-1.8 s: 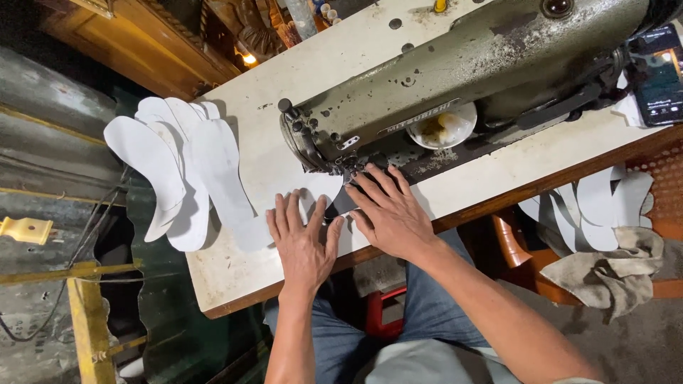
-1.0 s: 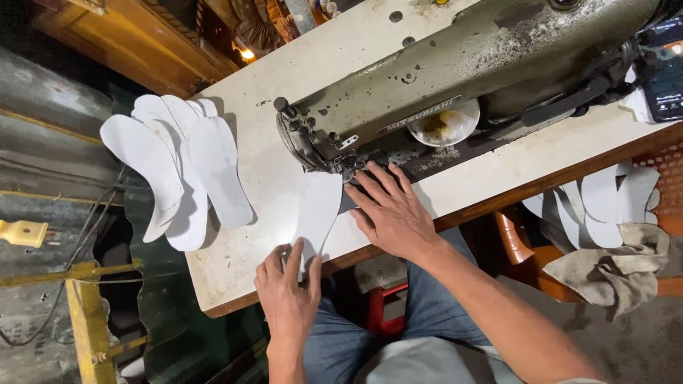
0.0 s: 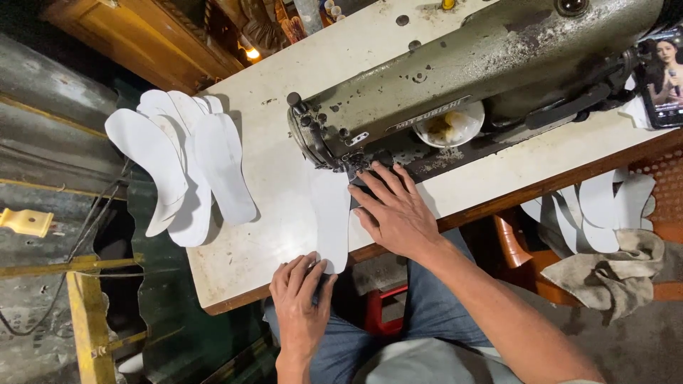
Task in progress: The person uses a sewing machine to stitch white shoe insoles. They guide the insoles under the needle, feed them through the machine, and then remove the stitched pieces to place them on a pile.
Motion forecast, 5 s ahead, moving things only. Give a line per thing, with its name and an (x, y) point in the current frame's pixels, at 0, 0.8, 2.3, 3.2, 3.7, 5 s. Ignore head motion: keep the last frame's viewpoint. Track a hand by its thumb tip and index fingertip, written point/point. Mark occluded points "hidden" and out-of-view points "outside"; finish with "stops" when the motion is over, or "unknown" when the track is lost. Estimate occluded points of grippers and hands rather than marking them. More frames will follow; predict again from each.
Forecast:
white shoe insole: (332, 215) (339, 207) (337, 187) (333, 184) (330, 179) (320, 164)
left hand: (334, 278)/(324, 263) (353, 265)/(340, 235) (355, 245)/(339, 212) (358, 233)/(332, 201) (360, 227)/(332, 196) (352, 210)/(325, 181)

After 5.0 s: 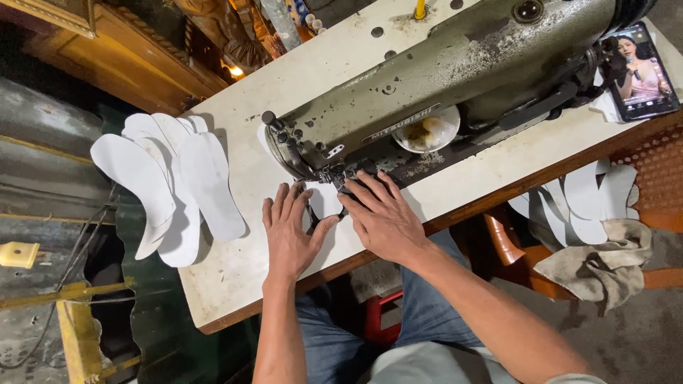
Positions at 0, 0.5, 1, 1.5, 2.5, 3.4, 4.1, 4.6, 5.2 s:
white shoe insole: (304, 176) (300, 165) (297, 161) (294, 156) (277, 168) (276, 216) (299, 218) (327, 230) (337, 223)
left hand: (339, 219)/(311, 192) (334, 211)/(308, 184) (332, 208)/(307, 185) (330, 202)/(305, 171) (322, 202)/(309, 186) (328, 220)/(312, 203) (319, 233)/(303, 212) (349, 267)/(329, 240) (369, 283)/(352, 256)

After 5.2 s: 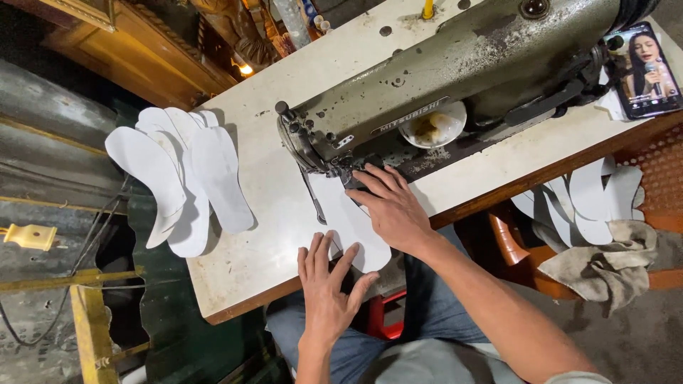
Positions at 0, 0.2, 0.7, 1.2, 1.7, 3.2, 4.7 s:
white shoe insole: (344, 215) (344, 214) (344, 208) (342, 202) (339, 196) (327, 184) (316, 164)
left hand: (374, 274)/(358, 248) (376, 270)/(357, 245) (377, 261)/(358, 237) (372, 255)/(354, 230) (364, 249)/(347, 224) (339, 233)/(328, 205) (331, 215)/(319, 189)
right hand: (370, 205)/(348, 191) (373, 204)/(348, 192) (373, 203)/(350, 190) (370, 203)/(351, 188) (368, 204)/(352, 187) (359, 205)/(352, 193) (355, 207)/(348, 194)

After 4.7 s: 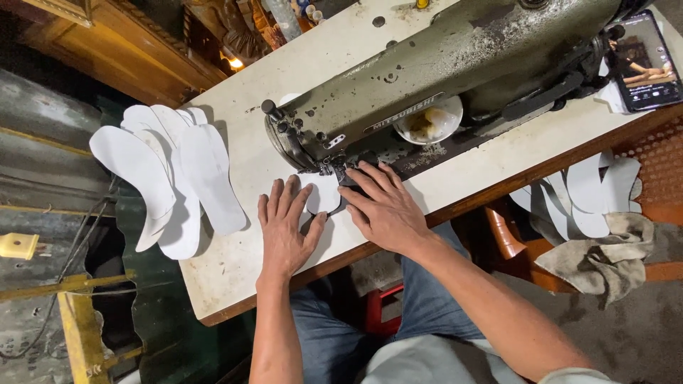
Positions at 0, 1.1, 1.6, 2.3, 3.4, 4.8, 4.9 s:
white shoe insole: (307, 162) (297, 151) (287, 148) (272, 160) (269, 194) (314, 220) (314, 221)
left hand: (324, 215)/(312, 188) (324, 202)/(307, 178) (324, 197)/(306, 174) (317, 200)/(305, 180) (319, 215)/(305, 196) (315, 286)/(304, 272) (312, 288)/(304, 274)

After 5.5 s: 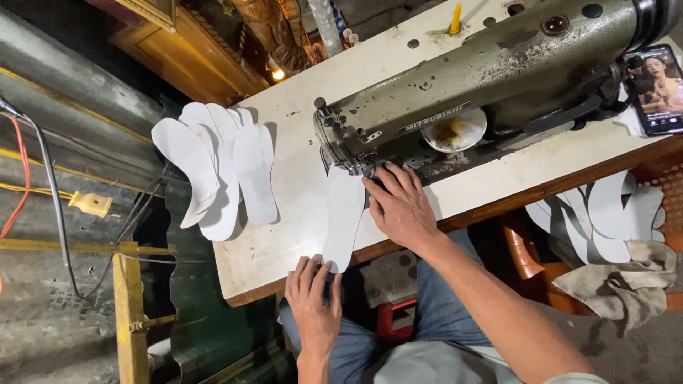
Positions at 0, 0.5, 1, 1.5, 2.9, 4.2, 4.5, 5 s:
white shoe insole: (344, 215) (345, 213) (348, 211) (348, 207) (349, 192) (341, 181) (340, 177) (336, 171)
left hand: (338, 278)/(331, 265) (342, 277)/(338, 263) (344, 272)/(340, 260) (350, 266)/(347, 247) (369, 241)/(359, 225) (368, 226)/(355, 208) (367, 222)/(354, 204) (365, 215)/(351, 199)

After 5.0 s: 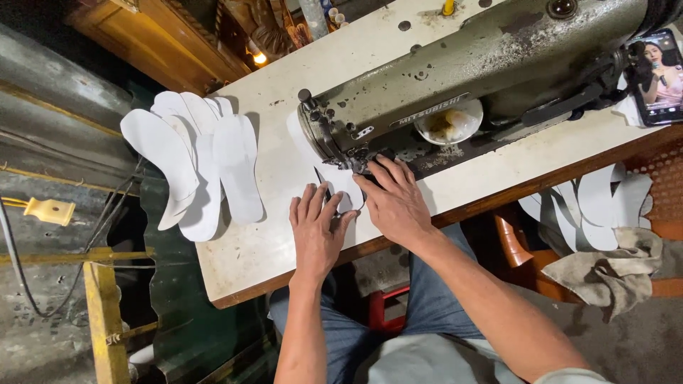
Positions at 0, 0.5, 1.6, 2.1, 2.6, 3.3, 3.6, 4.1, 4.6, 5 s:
white shoe insole: (324, 166) (320, 159) (314, 147) (316, 139) (314, 137) (308, 136) (305, 136) (299, 141) (292, 177) (292, 198)
left hand: (355, 212)/(341, 195) (355, 207)/(336, 182) (348, 192)/(330, 165) (346, 187)/(330, 161) (344, 185)/(329, 163) (345, 181)/(328, 161) (345, 180)/(326, 158) (338, 182)/(327, 165) (344, 193)/(332, 176) (338, 200)/(320, 180)

